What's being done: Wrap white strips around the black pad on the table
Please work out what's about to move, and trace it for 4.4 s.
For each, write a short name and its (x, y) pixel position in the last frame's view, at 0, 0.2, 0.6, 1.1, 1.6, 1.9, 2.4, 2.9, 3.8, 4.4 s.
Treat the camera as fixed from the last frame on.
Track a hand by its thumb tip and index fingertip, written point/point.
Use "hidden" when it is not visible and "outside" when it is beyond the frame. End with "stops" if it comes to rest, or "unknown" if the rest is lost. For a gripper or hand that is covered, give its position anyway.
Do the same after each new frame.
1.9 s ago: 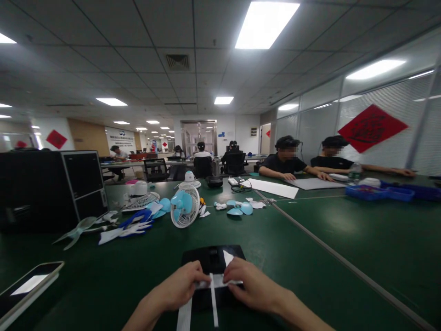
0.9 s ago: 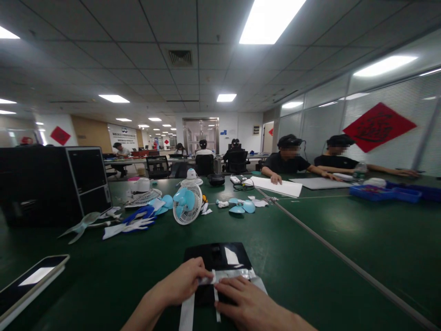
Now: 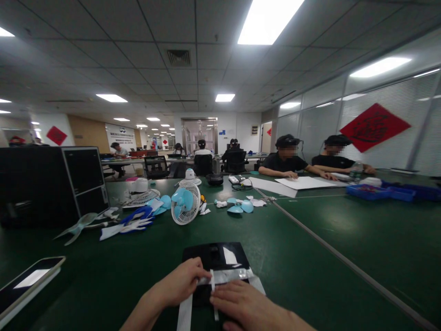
glossy black pad: (217, 270) (217, 270) (217, 270) (217, 270) (217, 270) (217, 270) (217, 270) (216, 271) (305, 255) (313, 257)
joined white strips: (214, 277) (214, 276) (214, 277) (214, 277) (213, 277) (214, 277) (213, 277) (299, 248) stops
left hand: (198, 280)/(215, 280) (200, 280)/(215, 282) (196, 280)/(207, 284) (190, 282)/(197, 284) (188, 283)/(195, 283) (187, 284)/(195, 284) (180, 253)/(178, 258) (157, 249)/(155, 253) (158, 251)/(157, 256) (159, 252)/(157, 256)
right hand: outside/(208, 305) (225, 322)/(209, 292) (234, 282)/(229, 287) (242, 270)/(244, 279) (242, 270)/(245, 280) (242, 269)/(245, 280) (240, 263)/(237, 264) (215, 255)/(211, 249) (310, 238)/(311, 243) (325, 251)/(332, 261)

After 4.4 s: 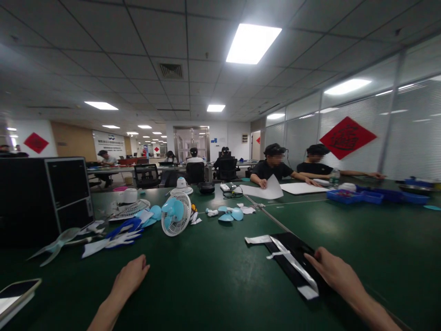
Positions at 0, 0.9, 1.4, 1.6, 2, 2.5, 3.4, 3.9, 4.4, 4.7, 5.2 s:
joined white strips: (287, 254) (287, 251) (265, 211) (263, 222) (264, 229) stops
right hand: (308, 254)/(314, 264) (309, 270)/(302, 272) (279, 222)/(278, 224) (274, 226)/(271, 230) (279, 236)/(277, 236) (294, 240)/(295, 240) (297, 241)/(299, 243) (292, 239)/(292, 235) (288, 240)/(288, 235) (280, 239)/(278, 234) (279, 235)/(277, 234)

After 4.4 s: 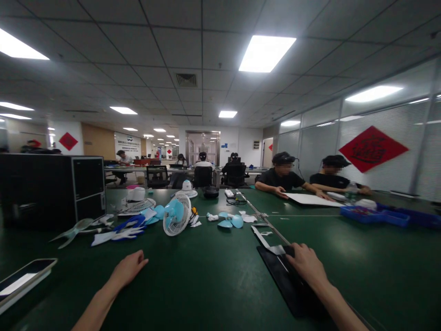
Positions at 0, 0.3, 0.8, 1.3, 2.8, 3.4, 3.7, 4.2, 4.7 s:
glossy black pad: (291, 277) (291, 277) (291, 277) (293, 280) (202, 286) (203, 286) (200, 285) stops
joined white strips: (263, 240) (262, 240) (263, 239) (261, 240) (261, 240) (261, 240) (260, 238) (260, 240) (271, 219)
left hand: (147, 259)/(143, 264) (147, 260)/(143, 264) (146, 259)/(142, 265) (147, 260)/(143, 264) (174, 273)/(174, 258) (179, 284)/(179, 258) (177, 283)/(177, 259) stops
right hand: (287, 254)/(288, 248) (278, 252)/(277, 246) (278, 248)/(275, 247) (300, 263)/(305, 268) (203, 259)/(202, 252) (264, 241)/(264, 238) (264, 249)/(269, 247) (271, 248)/(271, 251) (282, 230)/(280, 227)

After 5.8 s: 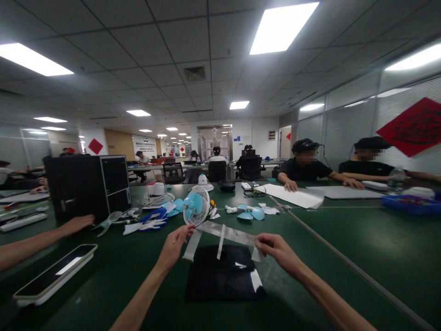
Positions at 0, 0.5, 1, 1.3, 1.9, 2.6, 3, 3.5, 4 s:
joined white strips: (225, 232) (220, 246) (223, 279) stops
left hand: (188, 227)/(195, 225) (200, 245)/(199, 250) (202, 280)/(197, 284) (202, 278)/(197, 283) (201, 278)/(199, 277) (205, 279)/(223, 281) stops
right hand: (256, 244)/(253, 247) (252, 249)/(252, 253) (256, 276)/(257, 280) (254, 275)/(253, 278) (253, 276)/(252, 275) (242, 291)/(225, 289) (235, 306)/(218, 302) (237, 317)/(219, 310) (234, 318)/(217, 305)

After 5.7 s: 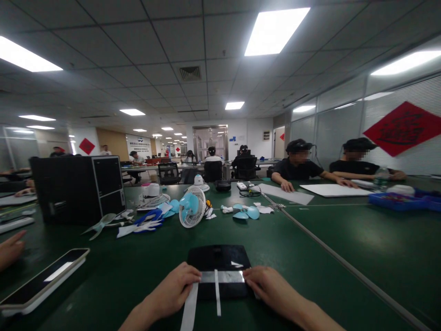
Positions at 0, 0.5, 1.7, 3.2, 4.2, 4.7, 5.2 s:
glossy black pad: (220, 269) (220, 271) (320, 262) (327, 269) stops
joined white strips: (218, 277) (218, 276) (218, 276) (313, 260) (297, 214) (274, 230) (274, 231)
left hand: (193, 285)/(205, 283) (172, 254)/(178, 252) (167, 257)/(169, 251) (169, 258)/(171, 252) stops
right hand: (248, 280)/(242, 288) (229, 259)/(221, 251) (327, 247)/(327, 252) (346, 291)/(348, 296) (309, 226)/(306, 221) (282, 236)/(281, 235) (335, 254)/(335, 258)

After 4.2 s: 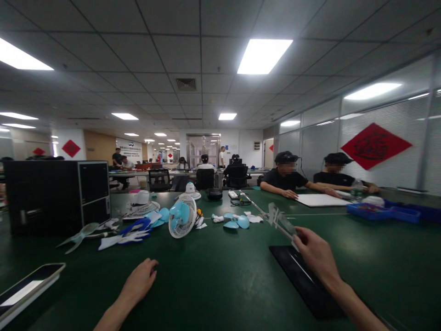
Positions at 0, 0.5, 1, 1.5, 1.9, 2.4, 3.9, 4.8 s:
glossy black pad: (304, 279) (304, 279) (313, 278) (318, 271) (248, 276) (205, 289) (212, 290) (210, 286)
joined white strips: (283, 223) (262, 240) (262, 241) (262, 241) (262, 241) (262, 241) (267, 237) (227, 221)
left hand: (156, 272)/(158, 267) (156, 272)/(159, 267) (157, 273)/(159, 267) (157, 273)/(159, 267) (160, 271)/(162, 266) (182, 276)/(181, 259) (192, 284)/(192, 259) (177, 238)/(180, 234)
right hand: (295, 235)/(292, 230) (270, 246)/(270, 245) (319, 263)/(319, 267) (334, 257)/(333, 264) (252, 256)/(247, 255) unknown

